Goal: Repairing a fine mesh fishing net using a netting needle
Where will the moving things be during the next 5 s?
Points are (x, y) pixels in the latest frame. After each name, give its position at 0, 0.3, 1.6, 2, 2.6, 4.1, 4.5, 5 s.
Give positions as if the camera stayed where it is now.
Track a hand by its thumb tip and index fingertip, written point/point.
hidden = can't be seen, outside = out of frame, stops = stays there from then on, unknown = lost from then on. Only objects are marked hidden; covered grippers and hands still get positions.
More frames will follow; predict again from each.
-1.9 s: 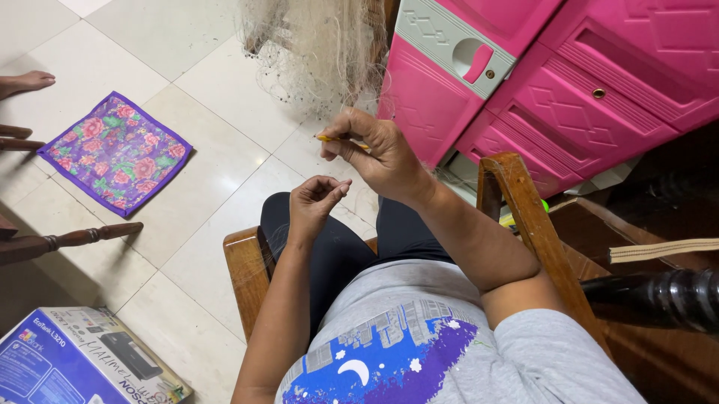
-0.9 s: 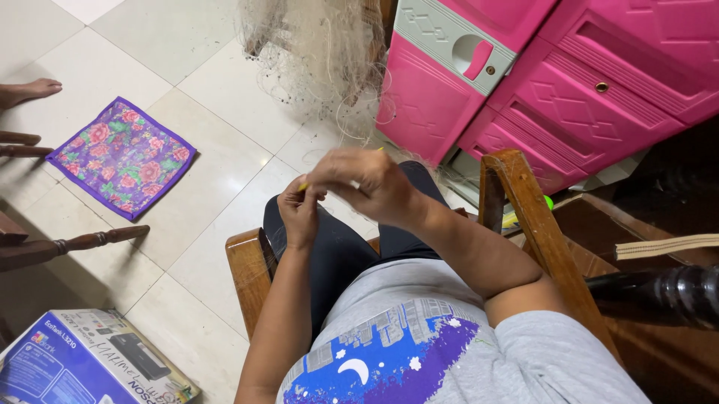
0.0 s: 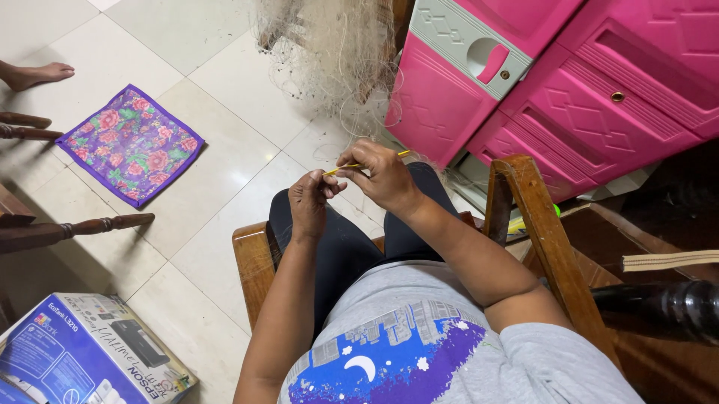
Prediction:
yellow netting needle: (362, 165) (344, 172) (344, 244) (350, 250) (350, 197) (348, 251) (329, 259) (334, 252)
left hand: (317, 170)/(333, 179) (324, 175)/(336, 186) (328, 169)/(331, 176) (331, 191)/(333, 200) (321, 190)/(324, 197) (307, 198)/(316, 204) (305, 202)/(316, 211) (309, 195)/(321, 203)
right hand: (335, 170)/(338, 166) (327, 176)/(326, 173) (343, 249)/(336, 231) (327, 257)/(315, 246) (348, 201)/(345, 200) (326, 261)/(326, 260) (304, 271)/(305, 267) (313, 267)/(313, 264)

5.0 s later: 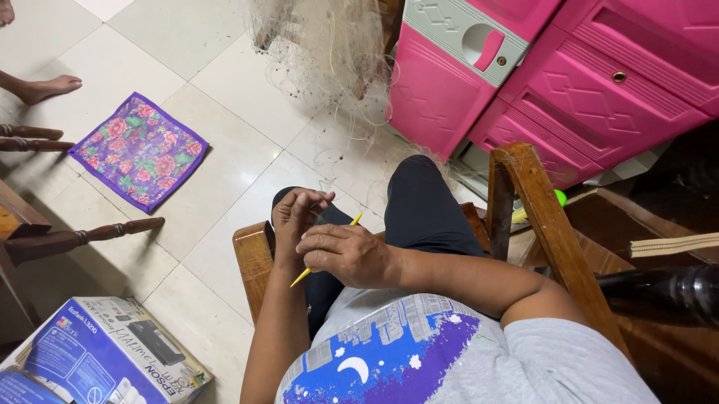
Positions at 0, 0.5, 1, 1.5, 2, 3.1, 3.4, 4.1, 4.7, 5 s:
yellow netting needle: (327, 249) (326, 251) (325, 255) (328, 251) (363, 175) (345, 179) (383, 205) (332, 261) (327, 264) (324, 263)
left hand: (303, 193)/(316, 200) (297, 191)/(328, 188) (303, 198)/(324, 195) (318, 201)/(320, 208) (311, 193)/(313, 199) (319, 184)/(321, 189) (328, 180)/(329, 188) (322, 192)/(325, 197) (315, 202)/(319, 200) (330, 207)/(331, 204)
right hand: (306, 265)/(306, 262) (311, 264)/(308, 265) (305, 272)/(301, 267) (308, 265)/(308, 262) (345, 176)/(348, 175) (338, 186)/(336, 169) (366, 211)/(375, 206) (317, 281)/(311, 276) (312, 282)/(311, 275) (309, 283)/(308, 274)

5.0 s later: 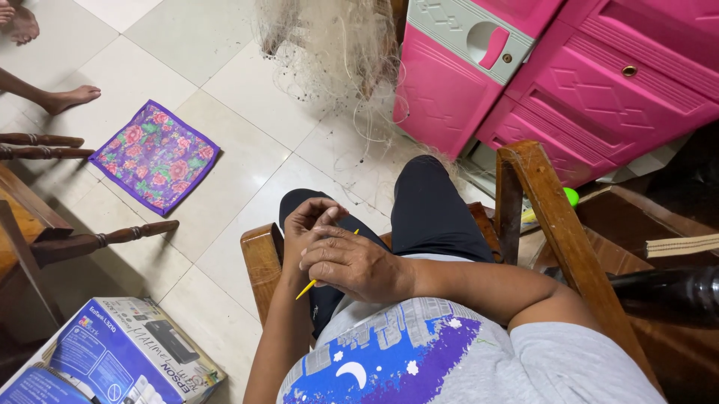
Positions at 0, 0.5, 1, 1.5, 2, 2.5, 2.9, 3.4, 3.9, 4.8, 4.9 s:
yellow netting needle: (327, 265) (325, 261) (360, 170) (374, 167) (360, 175) (339, 277) (361, 226) (349, 244) (332, 183) stops
fine mesh fishing net: (330, 58) (331, 50) (329, 50) (329, 51) (328, 50) (331, 48) (327, 49) (322, 47) (316, 51) stops
left hand: (334, 209)/(335, 206) (335, 201)/(333, 188) (313, 184)/(332, 196) (309, 186)/(330, 201) (316, 185)/(336, 200) (321, 176)/(343, 191) (316, 177)/(326, 186) (301, 186)/(311, 189) (294, 199)/(295, 204) (297, 195)/(300, 202) (296, 193)/(300, 200)
right hand: (311, 285)/(311, 276) (309, 281)/(311, 271) (348, 179)/(346, 179) (356, 176)/(352, 180) (351, 182)/(348, 182) (335, 286)/(330, 287) (346, 230)/(339, 222) (326, 248)/(317, 242) (339, 192)/(313, 180) (316, 195)/(311, 195) (317, 194)/(311, 193)

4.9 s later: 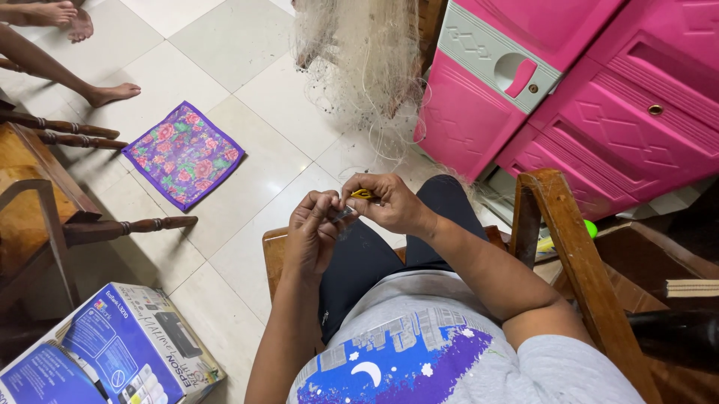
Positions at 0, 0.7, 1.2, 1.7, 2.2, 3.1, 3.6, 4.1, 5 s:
yellow netting needle: (362, 194) (370, 181) (370, 234) (368, 201) (369, 166) (369, 168) (354, 175) (345, 136) (293, 117)
fine mesh fishing net: (362, 70) (357, 62) (358, 67) (358, 66) (358, 64) (361, 56) (347, 54) (346, 46) (347, 42)
left hand: (325, 197)/(328, 204) (314, 190)/(316, 195) (312, 195)/(314, 197) (312, 195)/(316, 197) (311, 190)/(317, 189) (287, 166)/(288, 163) (249, 169)/(250, 163) (272, 169)/(270, 165) (298, 174)/(297, 172)
right hand: (346, 199)/(341, 197) (353, 186)/(349, 183) (366, 236)/(361, 226) (375, 209)/(368, 188) (343, 168)/(341, 177) (347, 167)/(339, 174) (331, 178)/(325, 186) (321, 146)/(312, 153) (273, 129)/(257, 126)

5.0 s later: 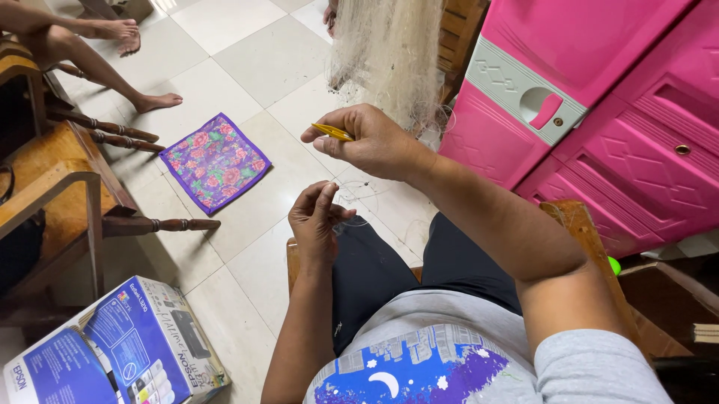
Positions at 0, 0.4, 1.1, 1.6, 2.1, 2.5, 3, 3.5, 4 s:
yellow netting needle: (334, 132) (323, 141) (371, 176) (363, 179) (361, 182) (357, 185) (357, 184) (357, 184) (332, 198)
left hand: (328, 185)/(328, 183) (337, 187)/(336, 189) (325, 189)/(330, 189) (328, 192)/(333, 190) (330, 195)/(334, 193) (330, 196)/(335, 194) (330, 196)/(335, 195) (331, 196)/(336, 195) (344, 198)/(343, 202)
right hand: (315, 142)/(301, 138) (305, 154)/(294, 145) (352, 179)/(357, 176) (354, 179)/(362, 175) (348, 185)/(361, 181) (352, 184)/(365, 183) (353, 184)/(367, 182) (353, 185)/(367, 183) (337, 199)/(333, 186)

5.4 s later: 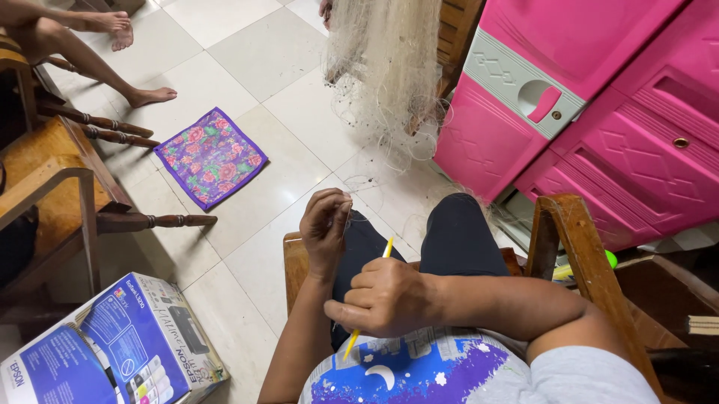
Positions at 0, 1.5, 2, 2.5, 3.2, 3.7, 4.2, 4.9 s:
yellow netting needle: (370, 296) (378, 200) (346, 215) (401, 223) (364, 296) (383, 227) (386, 197) (402, 266)
left hand: (346, 203)/(347, 202) (346, 214)/(345, 216) (352, 216)/(354, 216) (339, 203)/(340, 207) (345, 205)/(346, 205) (350, 202)/(358, 209) (344, 201)/(366, 208) (345, 193)/(366, 202)
right hand: (333, 308)/(331, 301) (359, 208)/(371, 199) (342, 221)/(341, 209) (401, 243)/(395, 225) (344, 293)/(324, 291) (372, 246)/(360, 201) (380, 189)/(392, 182) (395, 268)/(395, 265)

